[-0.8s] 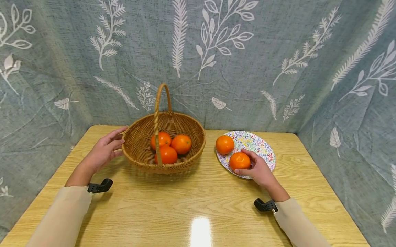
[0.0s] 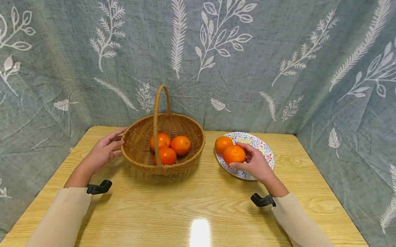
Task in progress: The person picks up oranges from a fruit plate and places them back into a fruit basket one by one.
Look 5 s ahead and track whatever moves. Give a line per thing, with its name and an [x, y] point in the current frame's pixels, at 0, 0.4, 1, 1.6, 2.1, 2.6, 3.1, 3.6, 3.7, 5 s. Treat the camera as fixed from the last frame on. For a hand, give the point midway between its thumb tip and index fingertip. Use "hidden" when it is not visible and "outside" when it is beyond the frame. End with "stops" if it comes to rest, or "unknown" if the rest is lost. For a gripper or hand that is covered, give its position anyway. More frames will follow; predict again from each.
large orange: [235, 156] [227, 148] [210, 138] [185, 125] [166, 124] [148, 126] [141, 136] [141, 142] [141, 142] [145, 152]
right hand: [224, 152] [216, 146] [200, 135] [176, 123] [156, 122] [141, 126] [135, 134] [137, 139] [137, 139] [172, 125]

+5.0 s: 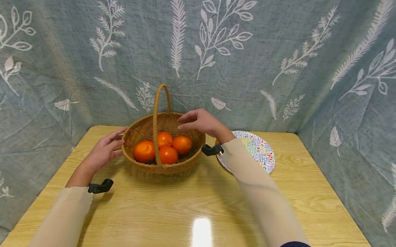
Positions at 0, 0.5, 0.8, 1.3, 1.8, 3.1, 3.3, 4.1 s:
smaller orange: [224, 146] [224, 146] [224, 146] [224, 146] [224, 146] [222, 133] [218, 126] [187, 112]
right hand: [172, 125] [199, 121] [211, 125] [217, 132] [217, 138] [215, 130] [210, 124] [179, 111]

